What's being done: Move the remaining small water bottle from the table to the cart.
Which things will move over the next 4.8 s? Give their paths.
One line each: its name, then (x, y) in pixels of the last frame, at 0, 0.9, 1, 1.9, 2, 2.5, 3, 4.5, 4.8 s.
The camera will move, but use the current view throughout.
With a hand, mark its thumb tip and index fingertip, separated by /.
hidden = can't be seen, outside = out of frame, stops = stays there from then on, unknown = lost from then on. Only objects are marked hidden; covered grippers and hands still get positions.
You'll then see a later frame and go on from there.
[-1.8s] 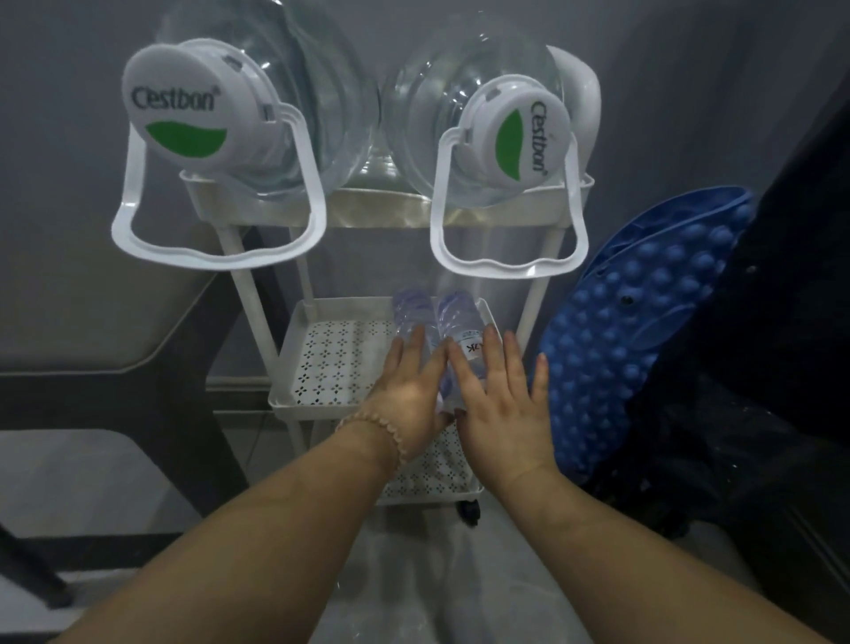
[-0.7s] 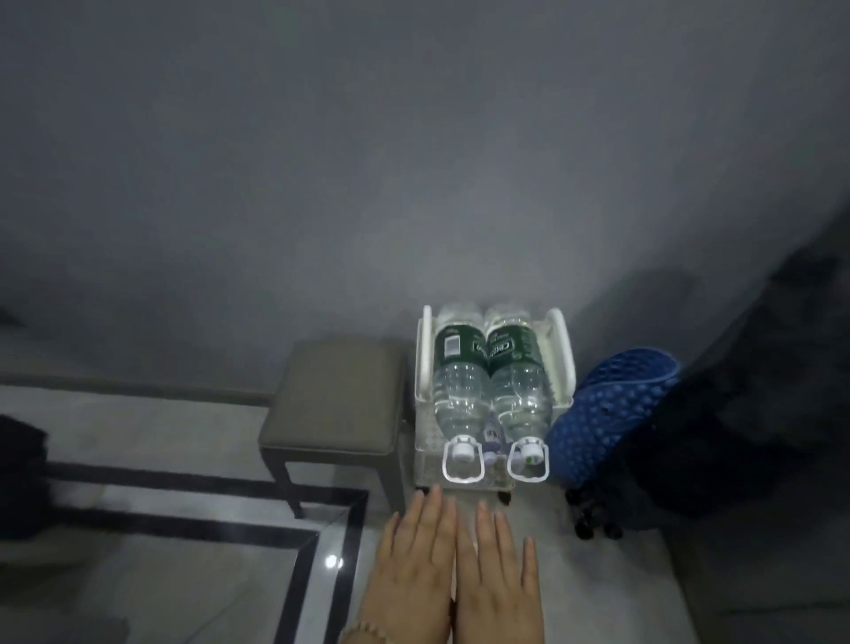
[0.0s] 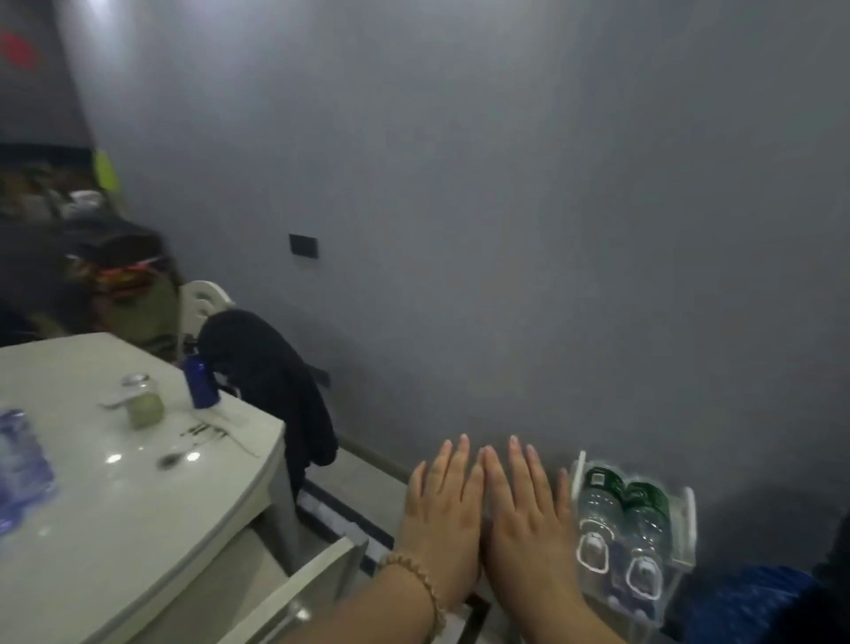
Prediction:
left hand: (480, 507)/(475, 438) outside outside outside outside outside outside outside outside
right hand: (496, 523)/(494, 466) outside outside outside outside outside outside outside outside

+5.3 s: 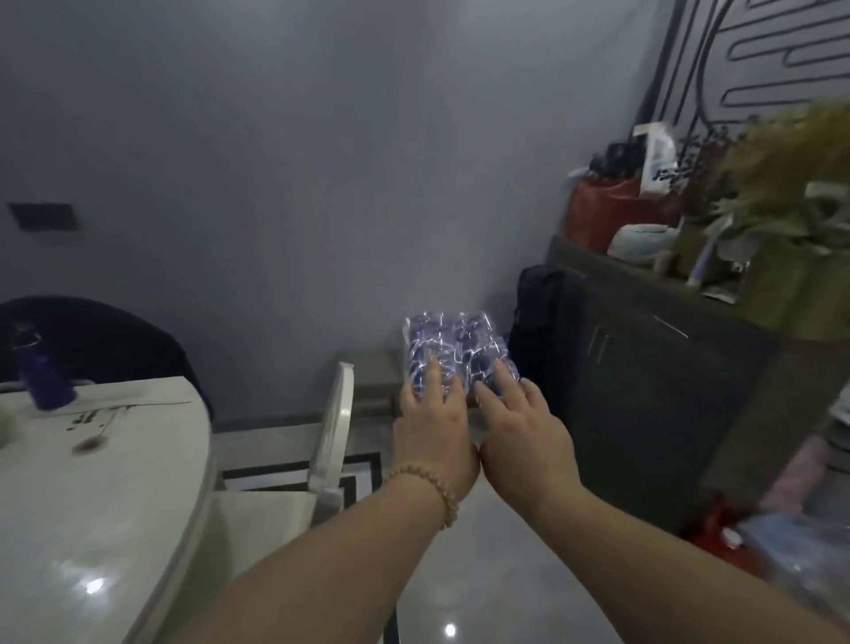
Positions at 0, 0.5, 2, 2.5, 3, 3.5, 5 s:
small clear water bottle: (433, 356) (475, 367) (426, 384) (420, 380) (422, 382) (426, 385) (421, 377)
small clear water bottle: (486, 356) (506, 366) (440, 386) (432, 381) (433, 380) (434, 382) (431, 375)
left hand: (476, 433)/(457, 365) (505, 417)/(491, 375) (438, 403)/(433, 388) (432, 394)/(429, 382) (433, 387)/(431, 386) (435, 397)/(425, 380) (428, 392)/(425, 375)
right hand: (478, 430)/(473, 373) (503, 415)/(498, 378) (439, 406)/(436, 396) (434, 395)/(429, 387) (436, 401)/(430, 384) (436, 388)/(433, 381) (426, 399)/(429, 380)

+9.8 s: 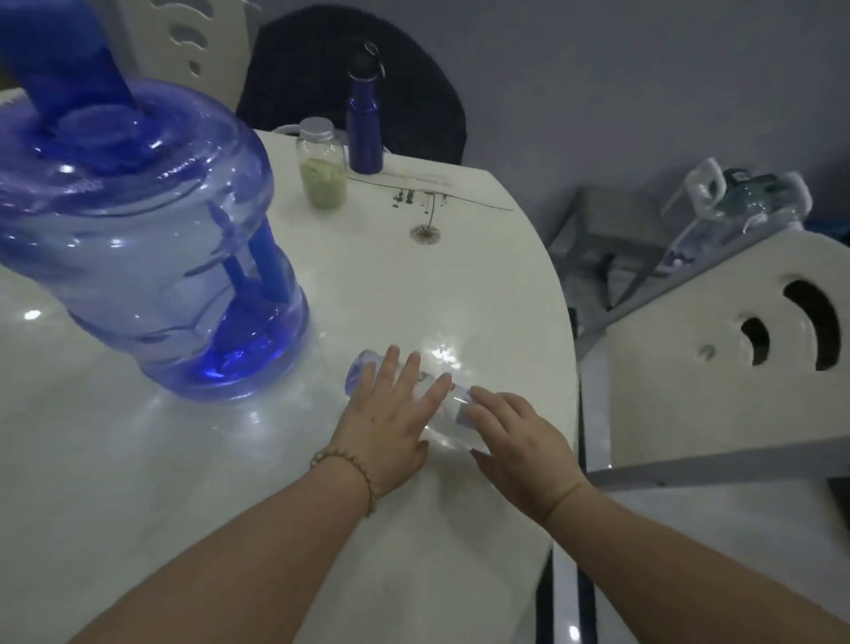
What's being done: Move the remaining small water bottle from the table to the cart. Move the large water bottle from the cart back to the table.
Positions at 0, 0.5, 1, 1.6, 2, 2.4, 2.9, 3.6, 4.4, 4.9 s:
small clear water bottle: (418, 396) (448, 434) (836, 295) outside outside outside (829, 185) (763, 180) (758, 185) (764, 188)
left hand: (425, 438)/(442, 369) (438, 475)/(446, 410) outside outside outside outside outside (780, 203)/(762, 176) (775, 205)/(760, 174) (795, 189)/(786, 160)
right hand: (480, 459)/(467, 415) (499, 461)/(474, 406) outside outside outside outside outside (773, 181)/(788, 163) (764, 188)/(772, 171) (799, 180)/(806, 159)

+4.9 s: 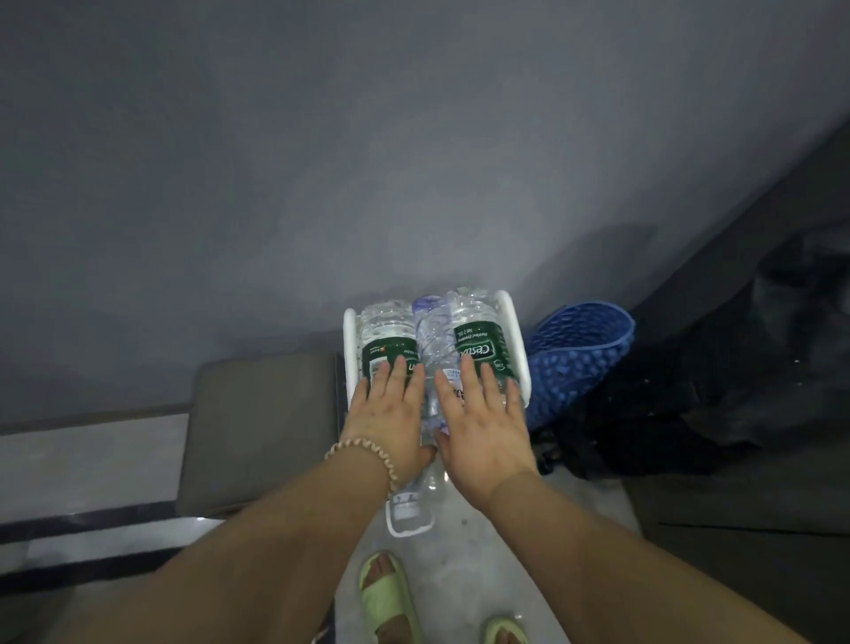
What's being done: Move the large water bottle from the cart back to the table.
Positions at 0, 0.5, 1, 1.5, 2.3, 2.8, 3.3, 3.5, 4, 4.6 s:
left hand: (443, 429)/(419, 353) outside/(250, 641) unknown
right hand: (437, 419)/(443, 360) outside unknown

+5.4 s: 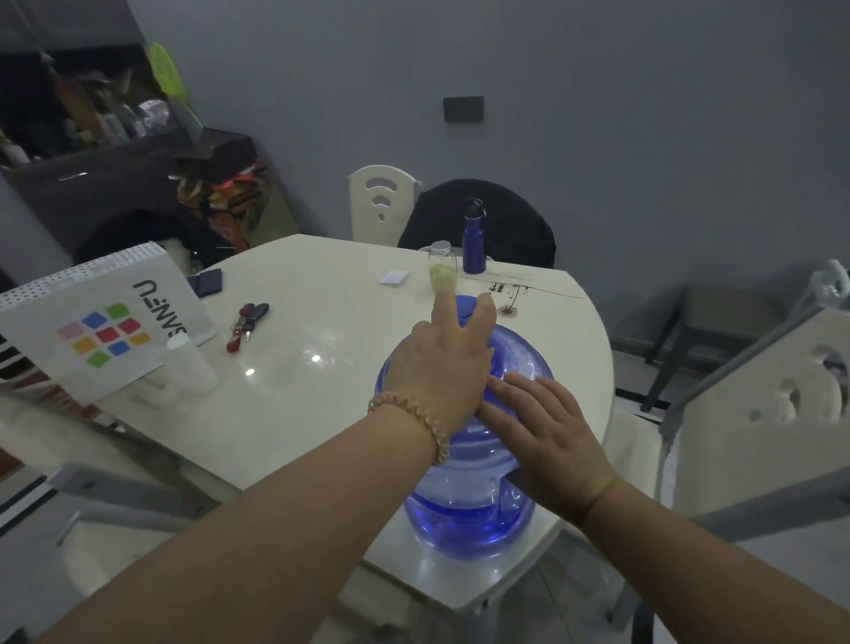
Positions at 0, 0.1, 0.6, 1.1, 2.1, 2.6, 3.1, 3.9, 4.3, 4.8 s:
large blue water jug: (465, 436) (467, 435) (468, 440) (461, 434) (574, 491) outside outside outside outside outside
left hand: (483, 338)/(481, 293) (486, 346)/(482, 296) (498, 352)/(507, 297) (500, 336)/(491, 313) (660, 352)/(660, 334) outside outside outside outside outside
right hand: (502, 454)/(473, 395) (489, 456)/(471, 397) (491, 440)/(485, 382) (487, 418)/(490, 376) (627, 500)/(630, 434) outside outside outside outside outside

